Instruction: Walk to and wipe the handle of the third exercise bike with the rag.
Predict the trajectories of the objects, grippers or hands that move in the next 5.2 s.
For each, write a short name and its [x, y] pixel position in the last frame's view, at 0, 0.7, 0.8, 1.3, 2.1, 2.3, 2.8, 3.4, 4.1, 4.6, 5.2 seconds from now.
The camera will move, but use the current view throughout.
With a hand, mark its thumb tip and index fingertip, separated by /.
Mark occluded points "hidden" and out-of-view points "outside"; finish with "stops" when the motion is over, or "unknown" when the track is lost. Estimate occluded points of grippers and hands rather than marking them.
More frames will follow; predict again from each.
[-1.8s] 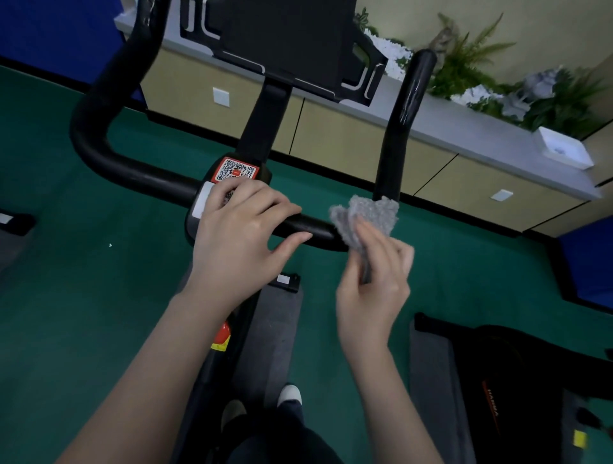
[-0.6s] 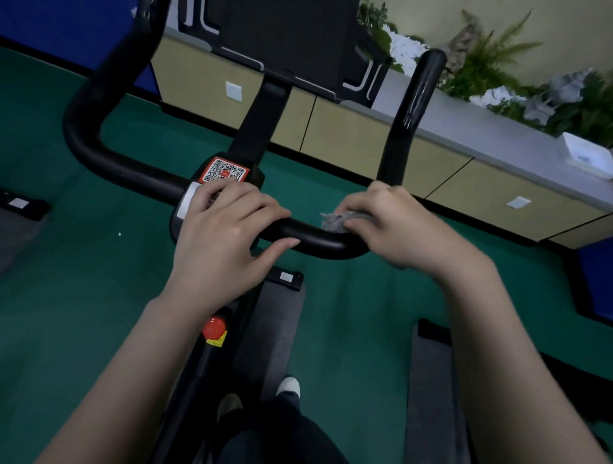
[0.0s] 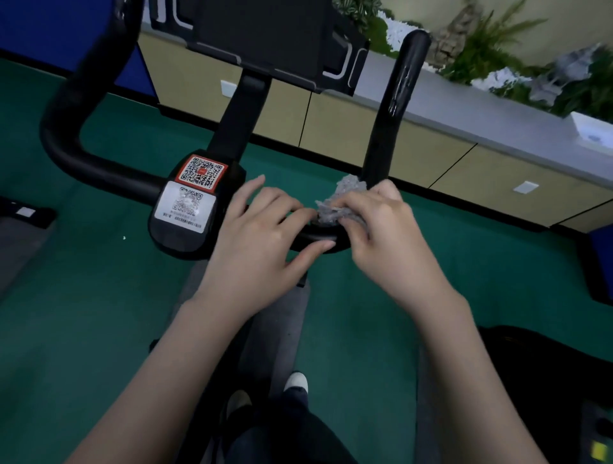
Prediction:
gray rag: [343, 198] [336, 265] [334, 269] [331, 284] [383, 179] [381, 153] [353, 187] [357, 163] [337, 195] [354, 159] [401, 179]
left hand: [327, 234]/[306, 214] [332, 233]/[313, 227] [331, 233]/[315, 226] [333, 232]/[313, 227] [359, 225]/[342, 218] [360, 227]/[343, 218] [363, 228]/[343, 220] [361, 227]/[341, 220] [357, 227]/[336, 221] [356, 225]/[337, 222] [380, 191]/[352, 177]
right hand: [345, 217]/[328, 210] [348, 252]/[339, 237] [340, 249]/[336, 233] [332, 256]/[316, 252] [379, 204]/[368, 188] [382, 173]/[367, 161] [354, 183]/[345, 190] [363, 175]/[355, 160] [339, 198]/[334, 196] [366, 167]/[358, 155] [397, 186]/[398, 176]

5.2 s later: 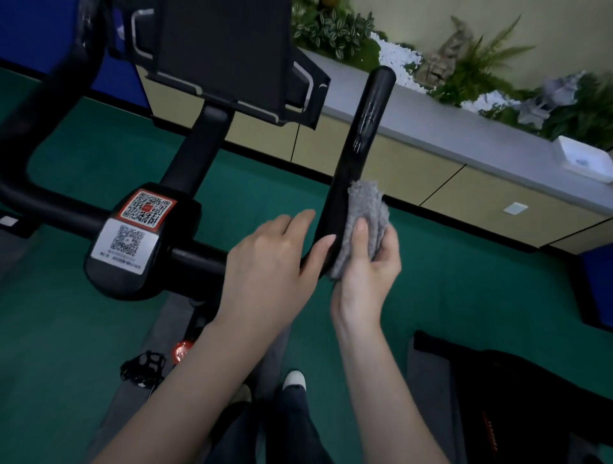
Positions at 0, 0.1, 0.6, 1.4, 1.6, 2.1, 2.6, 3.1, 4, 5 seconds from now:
gray rag: [363, 215] [361, 220] [357, 205] [364, 194] [368, 184] [350, 134] [328, 140] [317, 174] [341, 108] [387, 95]
left hand: [333, 233]/[311, 213] [346, 229]/[324, 198] [349, 229]/[330, 203] [349, 205]/[327, 183] [348, 206]/[328, 184] [349, 205]/[330, 186] [350, 204]/[329, 185] [350, 205]/[329, 188] [358, 183]/[340, 160] [356, 185]/[342, 161]
right hand: [360, 223]/[360, 213] [357, 227]/[355, 218] [350, 213]/[340, 205] [359, 195]/[355, 188] [364, 192]/[367, 184] [363, 153]/[352, 139] [335, 135]/[323, 131] [322, 169]/[312, 174] [356, 121]/[346, 117] [384, 119]/[388, 99]

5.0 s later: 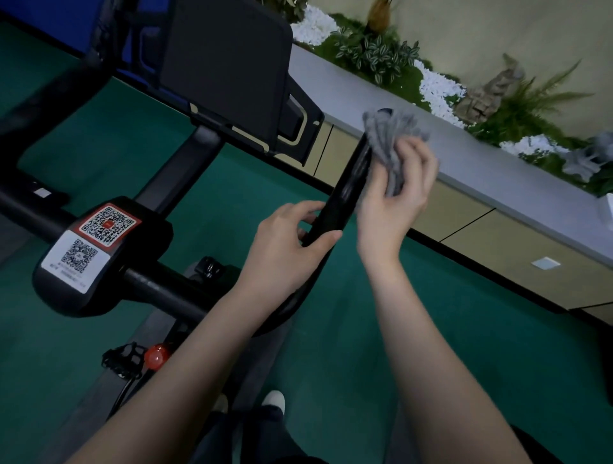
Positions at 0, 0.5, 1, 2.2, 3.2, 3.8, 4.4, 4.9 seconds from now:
gray rag: [387, 140] [367, 210] [351, 221] [348, 109] [390, 109] [375, 205] [431, 312] [570, 402]
left hand: [337, 230]/[330, 201] [339, 231]/[331, 202] [337, 231]/[332, 201] [338, 230]/[332, 203] [338, 231]/[332, 202] [339, 231]/[330, 201] [367, 241]/[360, 198] [480, 356]/[467, 311]
right hand: [381, 165]/[388, 144] [364, 216]/[360, 205] [346, 218]/[340, 199] [366, 108]/[344, 96] [397, 120]/[387, 112] [375, 195]/[365, 187] [440, 321]/[435, 301] [584, 412]/[569, 388]

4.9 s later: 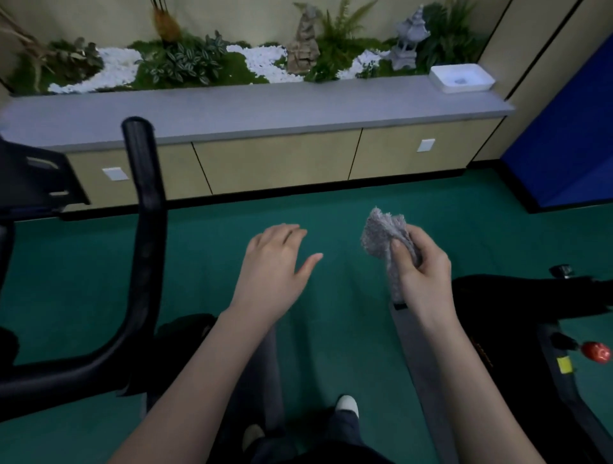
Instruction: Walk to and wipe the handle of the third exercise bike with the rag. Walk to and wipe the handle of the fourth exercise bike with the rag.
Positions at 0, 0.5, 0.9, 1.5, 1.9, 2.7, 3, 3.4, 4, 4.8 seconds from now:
gray rag: [387, 239] [472, 246] [447, 196] [366, 124] [328, 88] [230, 50] [186, 47] [124, 59] [35, 64] outside
left hand: [319, 251]/[303, 226] [386, 262]/[364, 234] [371, 215]/[351, 195] [311, 156]/[292, 148] [290, 127]/[270, 124] [212, 97]/[191, 100] [170, 92]/[150, 98] [126, 113]/[106, 124] [51, 109]/[29, 124] outside
right hand: [393, 240]/[385, 230] [481, 247]/[473, 238] [455, 196]/[450, 190] [370, 122]/[365, 118] [330, 86]/[323, 83] [231, 50]/[225, 43] [187, 46]/[180, 43] [125, 58]/[117, 53] [33, 60]/[24, 62] outside

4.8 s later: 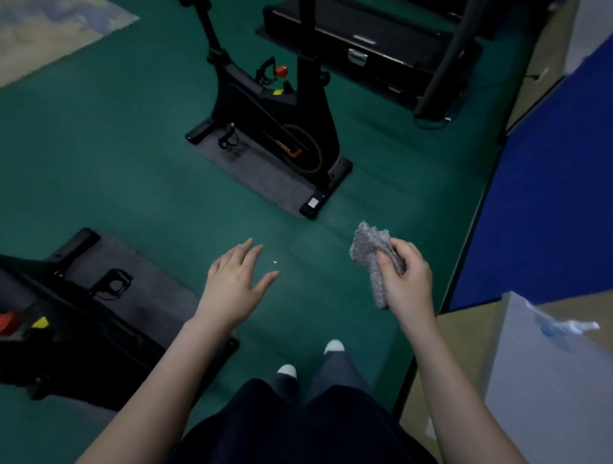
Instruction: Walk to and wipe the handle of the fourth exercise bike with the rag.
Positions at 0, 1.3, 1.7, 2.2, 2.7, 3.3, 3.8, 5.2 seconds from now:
gray rag: [373, 252] [187, 83] [102, 73] [19, 57] outside outside outside outside
left hand: [275, 270]/[259, 242] [148, 152]/[118, 153] [85, 143]/[51, 150] [33, 129]/[2, 152] [28, 146]/[6, 177] outside [2, 212]/[24, 262] outside
right hand: [378, 251]/[378, 239] [192, 79]/[183, 75] [105, 69]/[93, 65] [19, 53]/[9, 53] outside outside outside outside

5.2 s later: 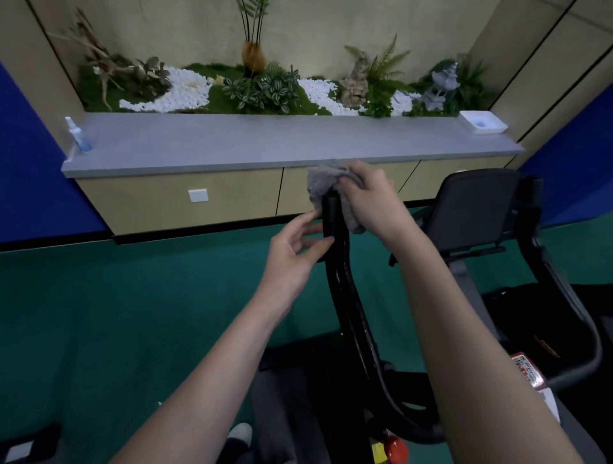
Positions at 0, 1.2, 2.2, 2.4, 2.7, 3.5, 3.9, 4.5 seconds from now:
gray rag: [329, 183] [343, 223] [351, 230] [329, 191] [308, 207] [312, 259] [310, 260] [327, 178]
left hand: [330, 241]/[325, 211] [321, 242]/[325, 211] [324, 247]/[323, 228] [328, 252]/[328, 238] [332, 253]/[330, 243] [338, 265]/[332, 261] [339, 267]/[332, 261] [334, 267]/[335, 257]
right hand: [342, 177]/[330, 181] [342, 230]/[347, 213] [355, 236]/[348, 246] [340, 208]/[333, 195] [320, 213]/[310, 208] [307, 256]/[305, 256] [304, 258]/[307, 256] [332, 163]/[326, 164]

